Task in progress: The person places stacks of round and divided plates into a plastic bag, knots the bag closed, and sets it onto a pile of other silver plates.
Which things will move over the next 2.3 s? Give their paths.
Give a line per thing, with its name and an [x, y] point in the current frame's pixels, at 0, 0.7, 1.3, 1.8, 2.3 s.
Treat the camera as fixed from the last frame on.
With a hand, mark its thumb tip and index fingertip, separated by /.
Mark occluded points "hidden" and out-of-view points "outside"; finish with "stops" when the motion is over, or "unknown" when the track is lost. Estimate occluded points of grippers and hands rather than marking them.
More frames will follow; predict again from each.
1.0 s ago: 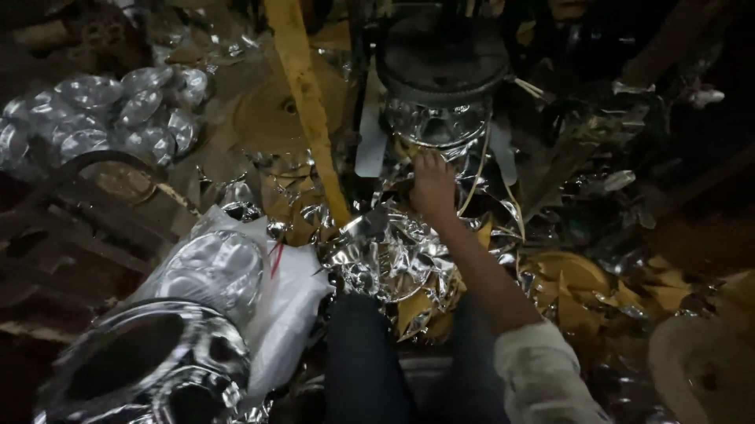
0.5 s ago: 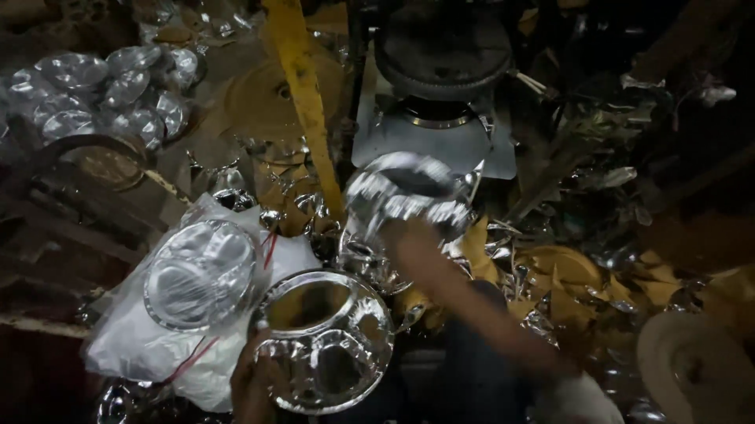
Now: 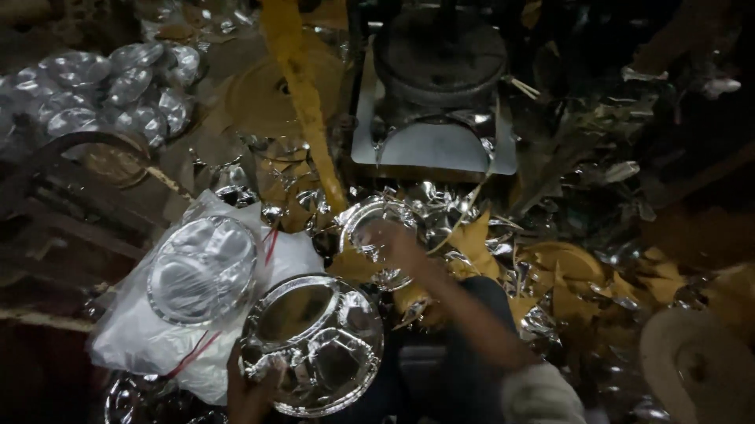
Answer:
stack of silver divided plates: [311, 345] [298, 336] [268, 318] [398, 332] [407, 345]
silver divided plate: [381, 241] [384, 251] [393, 186] hidden hidden
left hand: [279, 365]/[241, 341] [247, 370]/[243, 353] [258, 358]/[241, 345] [344, 340]/[328, 315] [351, 337]/[355, 328]
right hand: [370, 253]/[367, 233] [412, 239]/[418, 236] [453, 226]/[464, 219] [481, 295]/[455, 290] [465, 347]/[463, 322]

